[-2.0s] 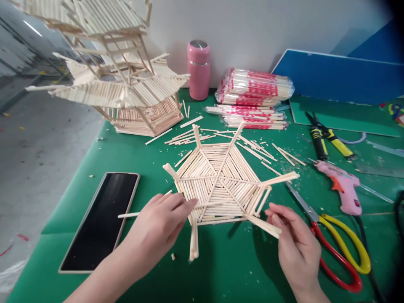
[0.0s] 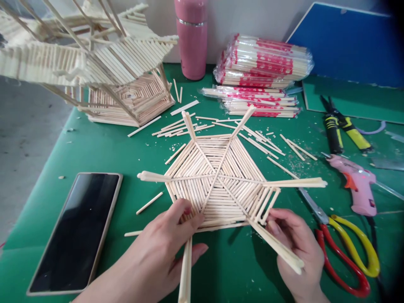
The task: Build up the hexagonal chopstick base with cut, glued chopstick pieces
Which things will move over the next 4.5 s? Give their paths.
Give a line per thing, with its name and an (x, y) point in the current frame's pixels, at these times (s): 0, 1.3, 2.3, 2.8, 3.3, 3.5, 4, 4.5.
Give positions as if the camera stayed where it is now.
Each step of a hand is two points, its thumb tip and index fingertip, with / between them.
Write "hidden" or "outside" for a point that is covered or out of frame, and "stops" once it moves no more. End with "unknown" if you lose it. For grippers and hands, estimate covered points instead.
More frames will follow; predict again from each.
long wooden chopstick: (188, 230) (201, 232) (202, 241) (199, 252) (200, 248) (199, 244) (192, 243) (186, 239)
left hand: (197, 239)/(207, 226) (190, 245)/(198, 236) (192, 240)/(195, 236) (186, 268)/(201, 266) (192, 257)/(197, 244) (189, 247)/(194, 240) (183, 246)/(189, 245) (181, 246)/(185, 240)
right hand: (270, 226)/(270, 216) (228, 263)/(222, 222) (227, 263)/(223, 226) (226, 264)/(222, 229) (225, 263)/(221, 227) (225, 264)/(222, 228) (223, 264)/(221, 226) (221, 262)/(221, 224)

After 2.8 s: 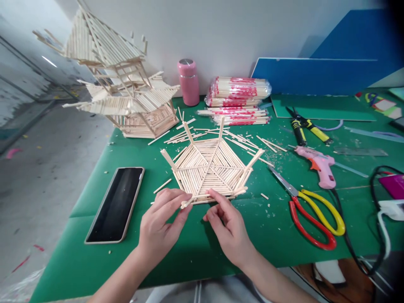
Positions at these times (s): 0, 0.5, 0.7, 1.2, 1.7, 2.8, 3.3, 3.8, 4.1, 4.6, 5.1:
left hand: (185, 206)/(193, 202) (189, 205)/(192, 195) (188, 204)/(191, 198) (184, 204)/(188, 203) (183, 205)/(186, 203) (188, 203)/(193, 197) (187, 204)/(190, 198) (191, 204)/(191, 201) (191, 205)/(192, 203) (193, 206)/(191, 207) (195, 209)/(193, 205)

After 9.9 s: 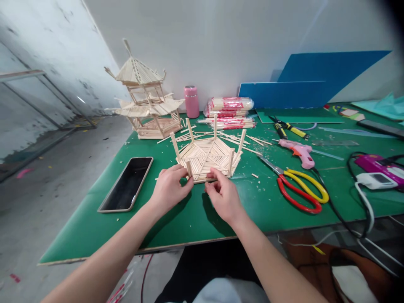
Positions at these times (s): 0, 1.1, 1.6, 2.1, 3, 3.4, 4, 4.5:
long wooden chopstick: (194, 178) (193, 174) (194, 178) (192, 175) (191, 174) stops
left hand: (191, 178)/(193, 179) (189, 178)/(192, 174) (185, 184)/(190, 178) (188, 179)/(191, 177) (186, 174)/(192, 171) (182, 169)/(191, 170) (183, 172)/(191, 172) (182, 175)/(189, 177)
right hand: (207, 184)/(208, 170) (204, 194)/(206, 169) unknown

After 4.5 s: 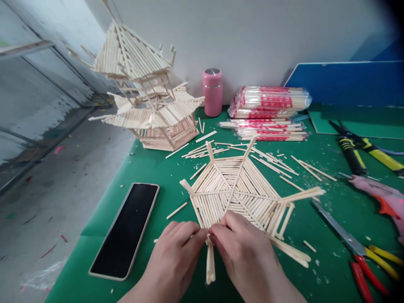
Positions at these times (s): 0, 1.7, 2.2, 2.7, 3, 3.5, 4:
long wooden chopstick: (210, 236) (242, 258) (258, 285) outside outside outside outside
red and yellow handled scissors: (367, 260) (377, 268) (363, 297) outside outside outside outside
left hand: (201, 245)/(210, 243) (236, 267)/(244, 263) (252, 292)/(260, 287) outside outside outside outside
right hand: (217, 232)/(218, 245) (398, 279)/(391, 270) unknown

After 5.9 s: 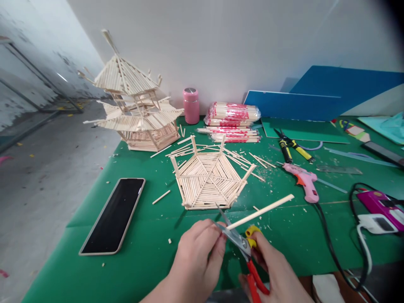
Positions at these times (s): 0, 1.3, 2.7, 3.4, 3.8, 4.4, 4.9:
long wooden chopstick: (229, 228) (228, 227) (234, 227) (227, 232) (226, 299) hidden hidden
red and yellow handled scissors: (249, 253) (248, 249) (256, 251) (289, 219) stops
left hand: (220, 233)/(229, 245) (222, 232)/(230, 246) (227, 229)/(237, 239) (223, 236)/(227, 244) (214, 296)/outside unknown
right hand: (248, 275)/(243, 249) (242, 277)/(244, 236) (255, 281)/(254, 241) (295, 231)/(297, 218) (226, 297)/outside unknown

